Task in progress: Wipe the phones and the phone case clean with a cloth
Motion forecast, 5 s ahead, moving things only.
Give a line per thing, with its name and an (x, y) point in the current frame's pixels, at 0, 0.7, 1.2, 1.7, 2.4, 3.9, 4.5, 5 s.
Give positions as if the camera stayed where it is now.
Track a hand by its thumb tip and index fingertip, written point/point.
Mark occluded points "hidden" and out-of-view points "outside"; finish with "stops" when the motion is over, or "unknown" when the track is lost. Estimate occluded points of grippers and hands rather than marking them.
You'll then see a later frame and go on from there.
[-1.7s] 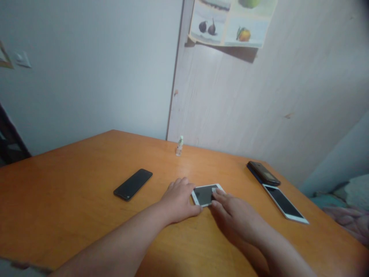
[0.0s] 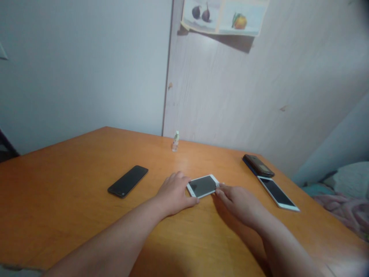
small white wiping cloth: (219, 185) (202, 189) (213, 179) (214, 179) (200, 179) (198, 184) (215, 181) (211, 184)
right hand: (216, 192)/(214, 198) (207, 197)/(200, 197) (214, 190)/(207, 181) (214, 189)/(209, 181) (200, 191)/(194, 184) (199, 196)/(195, 188) (207, 194)/(203, 187) (206, 195)/(201, 189)

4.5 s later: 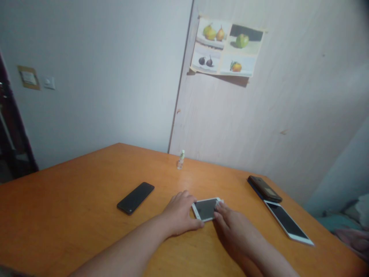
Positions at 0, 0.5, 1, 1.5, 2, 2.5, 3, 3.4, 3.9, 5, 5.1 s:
small white wiping cloth: (219, 202) (216, 205) (208, 205) (200, 203) (196, 200) (196, 203) (198, 207) (201, 209) (212, 211) (204, 214) (204, 215)
right hand: (211, 216)/(208, 208) (210, 217)/(205, 211) (206, 215)/(201, 210) (202, 214)/(196, 207) (199, 214)/(193, 205) (201, 215)/(195, 206) (204, 219)/(197, 210) (205, 221)/(198, 218) (217, 209)/(214, 210) (208, 217)/(208, 224) (209, 217)/(208, 225)

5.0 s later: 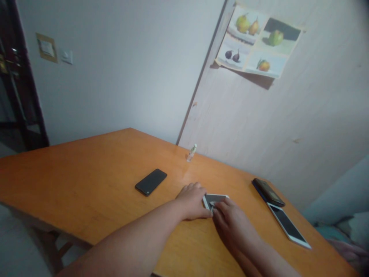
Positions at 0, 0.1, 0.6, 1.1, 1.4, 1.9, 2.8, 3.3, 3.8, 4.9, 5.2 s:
small white wiping cloth: (213, 205) (213, 207) (207, 204) (206, 201) (209, 204) (212, 206) (215, 202) (220, 204) (222, 205) (228, 211) (224, 204)
small white smartphone: (216, 202) (216, 201) (216, 201) (209, 197) (213, 199) (216, 201) (216, 203) (216, 203) (216, 203) (217, 202) (215, 198)
left hand: (214, 217)/(207, 200) (214, 217)/(207, 199) (213, 216)/(206, 200) (212, 214)/(204, 201) (213, 216)/(205, 200) (213, 216)/(207, 199) (212, 215)/(206, 199) (211, 215)/(206, 199) (211, 216)/(207, 198) (209, 216)/(206, 197) (207, 211)/(205, 197)
right hand: (216, 209)/(215, 215) (217, 209)/(215, 216) (213, 212)/(206, 207) (209, 203)/(207, 204) (214, 207)/(211, 209) (215, 210)/(212, 214) (221, 204)/(219, 210) (225, 208)/(224, 214) (227, 208)/(225, 211) (232, 211)/(230, 213) (229, 207)/(227, 208)

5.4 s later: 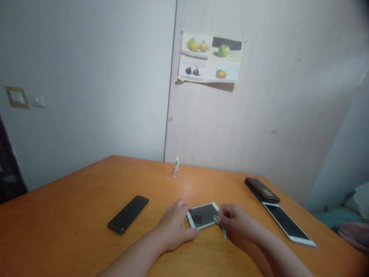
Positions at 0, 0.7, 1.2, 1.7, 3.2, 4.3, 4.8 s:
small white wiping cloth: (220, 222) (208, 210) (204, 211) (202, 213) (209, 208) (200, 217) (202, 218)
right hand: (220, 219)/(220, 221) (212, 215)/(213, 220) (208, 214)/(208, 220) (203, 220)/(200, 220) (206, 216)/(204, 208) (201, 234)/(198, 217) (202, 238)/(202, 219)

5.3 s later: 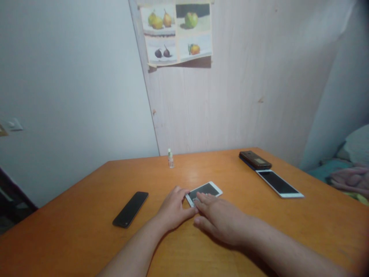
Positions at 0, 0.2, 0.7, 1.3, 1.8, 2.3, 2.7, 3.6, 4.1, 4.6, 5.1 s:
small white wiping cloth: (196, 202) (211, 190) (211, 188) (199, 193) (193, 195) (188, 198) (190, 196) (198, 191) (198, 196) (207, 192) (206, 193)
left hand: (197, 210)/(194, 197) (198, 211)/(193, 195) (198, 211)/(193, 195) (198, 211)/(193, 196) (198, 210)/(194, 196) (197, 208)/(192, 190) (198, 209)/(192, 188) (200, 212)/(191, 189) (201, 212)/(193, 197) stops
right hand: (197, 218)/(196, 203) (204, 203)/(207, 200) (204, 199)/(207, 196) (198, 204)/(198, 198) (196, 202)/(193, 197) (193, 203)/(188, 197) (194, 202)/(190, 194) (199, 203)/(196, 192) (199, 210)/(196, 198) (210, 191)/(206, 192) (210, 194)/(207, 196)

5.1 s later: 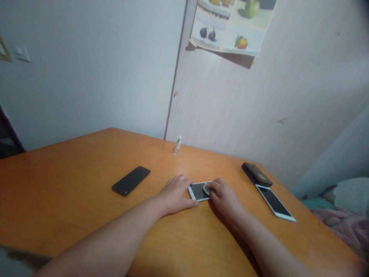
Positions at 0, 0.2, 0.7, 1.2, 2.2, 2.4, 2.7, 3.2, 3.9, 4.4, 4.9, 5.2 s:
small white wiping cloth: (206, 189) (203, 188) (195, 188) (200, 185) (210, 187) (196, 194) (211, 190) (208, 191) (199, 192) (201, 189) (204, 185) (191, 191)
right hand: (210, 191)/(206, 192) (206, 191)/(205, 196) (201, 195)/(196, 192) (199, 192)/(197, 184) (209, 197)/(205, 188) (202, 205)/(195, 195) (209, 200)/(206, 196) (207, 200)/(204, 196) (203, 199)/(197, 195) (204, 194)/(199, 192) (205, 191)/(201, 187) (198, 198)/(191, 190)

